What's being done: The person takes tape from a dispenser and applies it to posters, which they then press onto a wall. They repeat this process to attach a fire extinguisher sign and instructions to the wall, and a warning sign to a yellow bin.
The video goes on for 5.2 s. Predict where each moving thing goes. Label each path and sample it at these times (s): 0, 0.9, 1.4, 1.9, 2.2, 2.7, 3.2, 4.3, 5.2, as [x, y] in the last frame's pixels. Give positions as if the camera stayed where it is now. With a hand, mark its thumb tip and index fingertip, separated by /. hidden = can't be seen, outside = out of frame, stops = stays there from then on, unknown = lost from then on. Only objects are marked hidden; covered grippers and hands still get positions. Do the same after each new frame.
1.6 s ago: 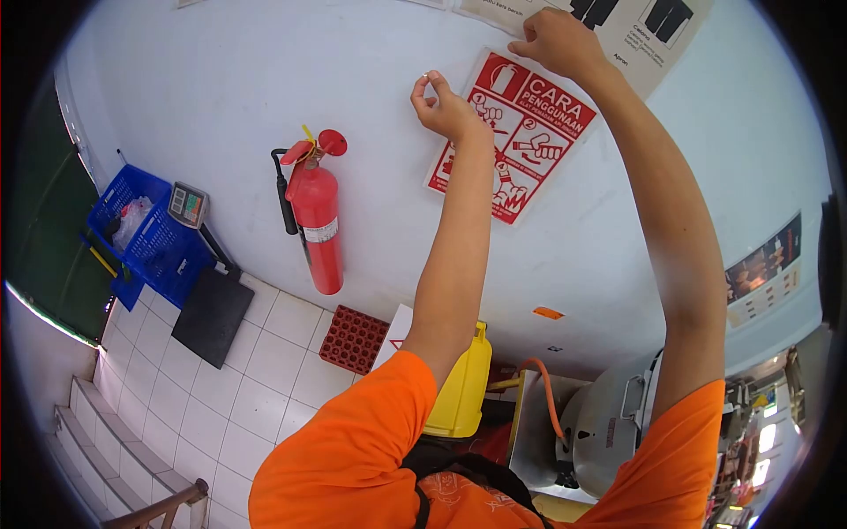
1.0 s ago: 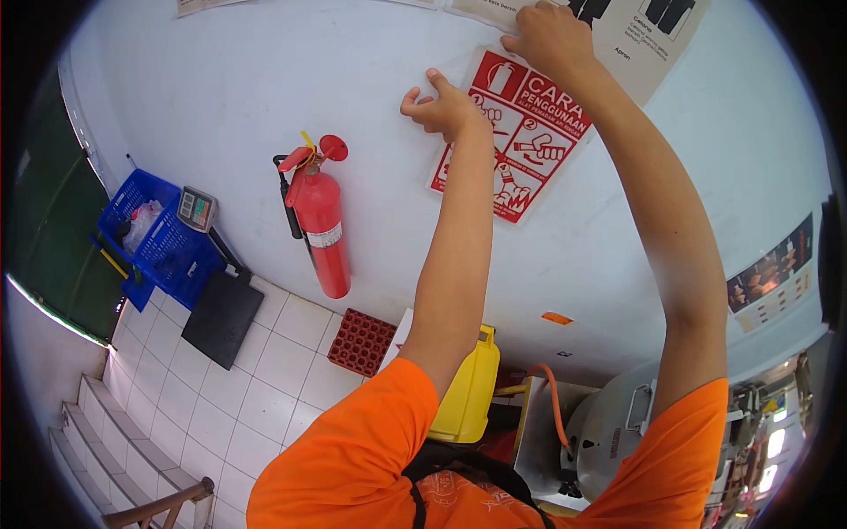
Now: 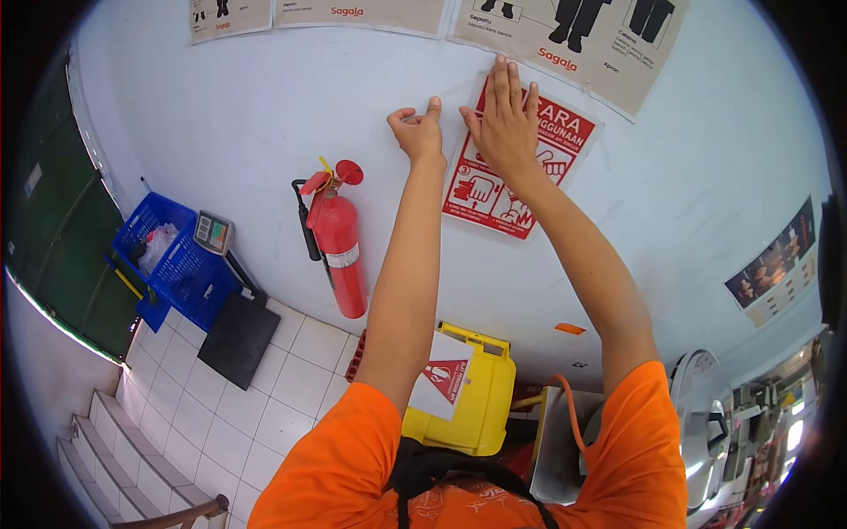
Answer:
strip of clear tape: hidden hidden hidden hidden hidden hidden outside [532, 344] [517, 231]
left hand: [442, 95]/[413, 107] [489, 110]/[493, 74] [466, 143]/[460, 102] [417, 330]/[418, 332] [456, 491]/[450, 483] outside outside [555, 363]/[560, 357] [554, 235]/[559, 237]
right hand: [464, 104]/[496, 67] [448, 173]/[454, 158] [505, 105]/[518, 63] [494, 365]/[493, 362] [488, 514]/[486, 511] outside outside [499, 411]/[490, 406] [502, 244]/[489, 242]

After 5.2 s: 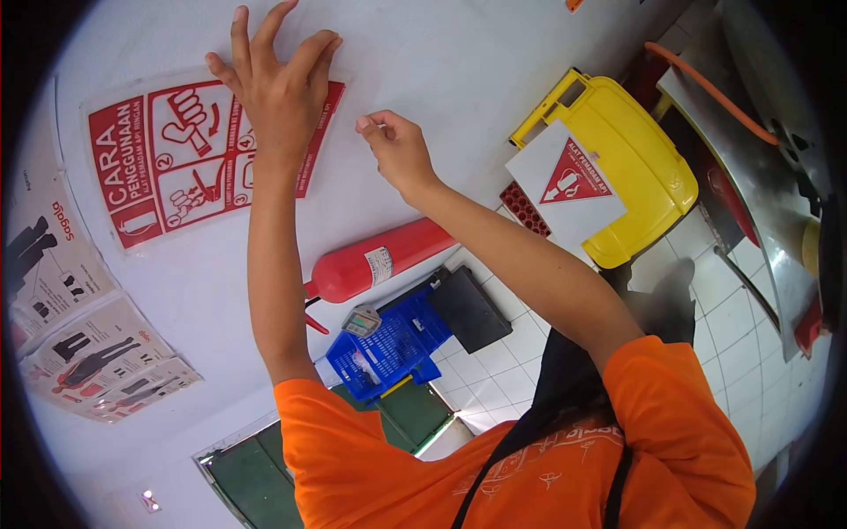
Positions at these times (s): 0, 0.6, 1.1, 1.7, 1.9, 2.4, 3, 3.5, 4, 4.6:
left hand: [335, 42]/[337, 35] [345, 23]/outside [345, 21]/outside [326, 92]/[322, 86] [379, 105]/[370, 96] [344, 120]/[373, 136] [756, 371]/[752, 349] [799, 371]/[797, 360] [811, 357]/[806, 358] [805, 356]/[802, 350]
right hand: [361, 117]/[361, 131] [360, 124]/[383, 151] [372, 133]/[347, 79] [345, 77]/[345, 38] [340, 65]/[367, 24] outside [786, 372]/[783, 361] unknown

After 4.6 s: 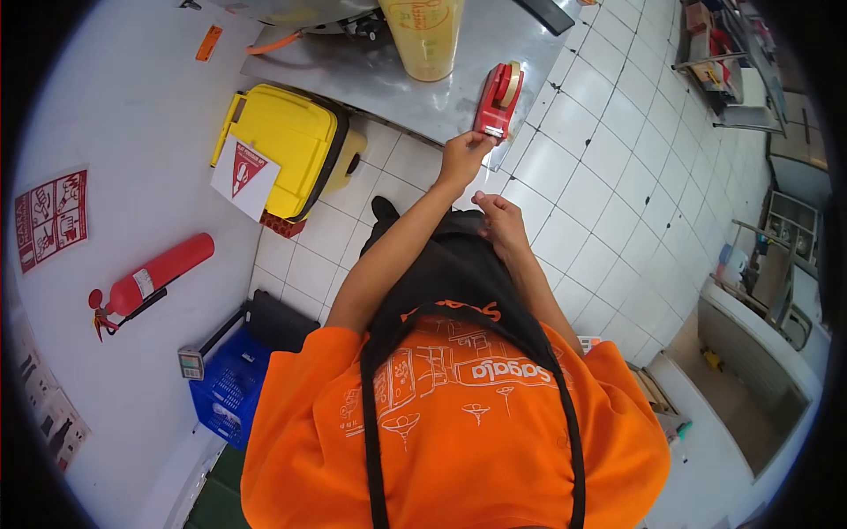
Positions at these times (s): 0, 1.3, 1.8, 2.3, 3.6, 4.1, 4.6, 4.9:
strip of clear tape: [486, 169] [82, 251] [81, 250] [81, 250] [80, 250] hidden hidden hidden
left hand: [494, 138]/[492, 140] [77, 258]/[80, 259] [75, 257]/[81, 266] [74, 257]/[79, 270] [73, 262]/[80, 275] [160, 226]/[178, 230] [301, 177]/[310, 172] [316, 162]/[321, 163]
right hand: [478, 191]/[474, 200] [88, 234]/[94, 225] [85, 235]/[92, 224] [88, 239]/[97, 218] [133, 183]/[145, 166] [325, 173]/[346, 179] [450, 154]/[458, 162] [492, 162]/[491, 164]

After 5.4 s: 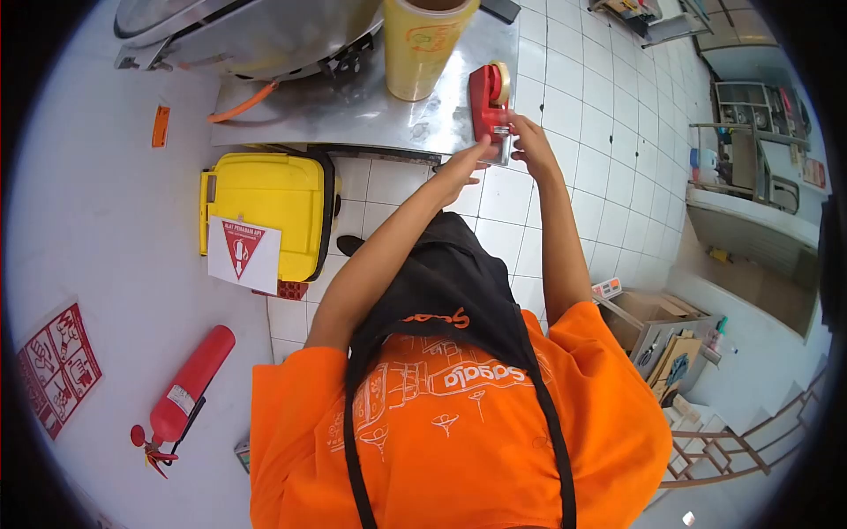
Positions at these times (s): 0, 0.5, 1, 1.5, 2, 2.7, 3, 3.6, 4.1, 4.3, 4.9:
strip of clear tape: hidden [505, 170] [476, 176] [276, 234] [277, 232] [281, 236] [281, 238] [279, 239] [277, 242] hidden hidden
left hand: [488, 135]/[498, 150] [501, 135]/[501, 134] [478, 143]/[474, 142] [263, 212]/[261, 210] [270, 212]/[267, 210] [276, 224]/[266, 212] [279, 229]/[264, 210] [278, 230]/[254, 211] [271, 258]/[295, 259] [272, 263]/[290, 258] [264, 247]/[279, 238]
right hand: [512, 110]/[508, 116] [508, 195]/[503, 206] [473, 214]/[473, 223] [283, 250]/[291, 258] [284, 249]/[292, 256] [286, 251]/[291, 255] [285, 251]/[291, 255] [281, 249]/[285, 253] stops

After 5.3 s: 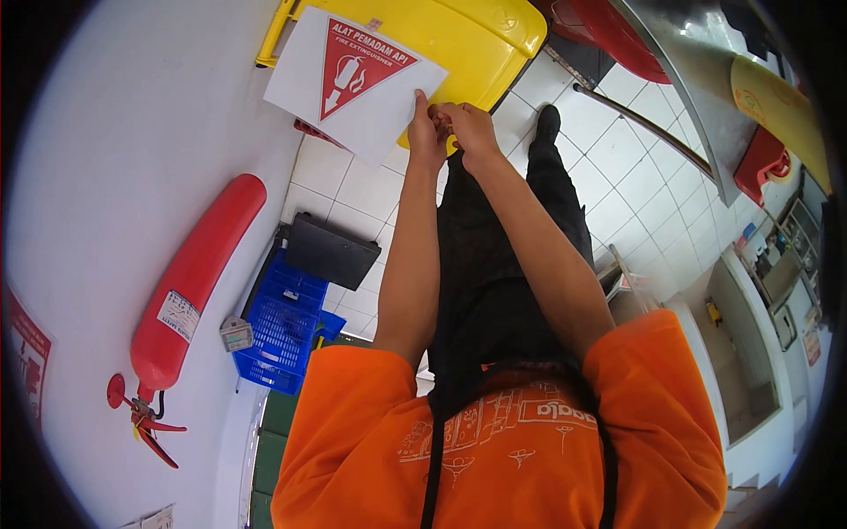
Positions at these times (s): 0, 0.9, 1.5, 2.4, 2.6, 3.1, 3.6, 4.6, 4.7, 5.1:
white fire extinguisher sign with red triangle: [352, 79] [363, 91] [380, 222] [186, 492] [123, 473] [90, 449] [91, 454] [120, 480] [121, 481] [124, 486]
left hand: [418, 88]/[439, 100] [447, 108]/[443, 105] [413, 215]/[422, 164] [213, 506]/[189, 489] outside/[166, 520] [136, 507]/[137, 502] [139, 511]/[151, 522] unknown
right hand: [441, 103]/[443, 112] [463, 88]/[464, 103] [437, 248]/[460, 184] unknown

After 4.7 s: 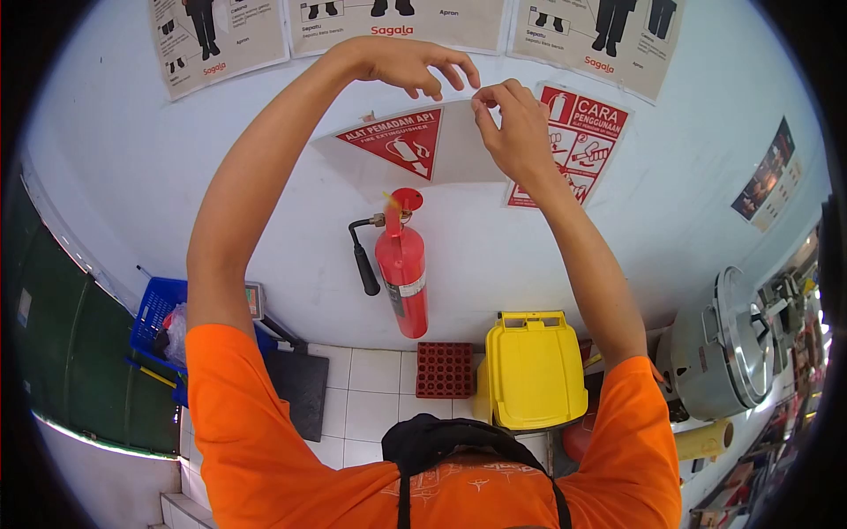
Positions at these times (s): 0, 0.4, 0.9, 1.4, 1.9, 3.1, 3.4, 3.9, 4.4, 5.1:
white fire extinguisher sign with red triangle: [407, 149] [409, 149] [410, 150] [411, 145] [414, 151] [417, 145] [418, 151] [415, 145] [392, 112] [394, 115]
left hand: [435, 93]/[470, 82] [473, 91]/[463, 84] [456, 105]/[470, 89] [451, 97]/[478, 75] [460, 101]/[481, 80] [441, 99]/[437, 82] [444, 78]/[440, 67] [328, 141]/[324, 125] [321, 75]/[305, 62] [322, 82]/[304, 67]

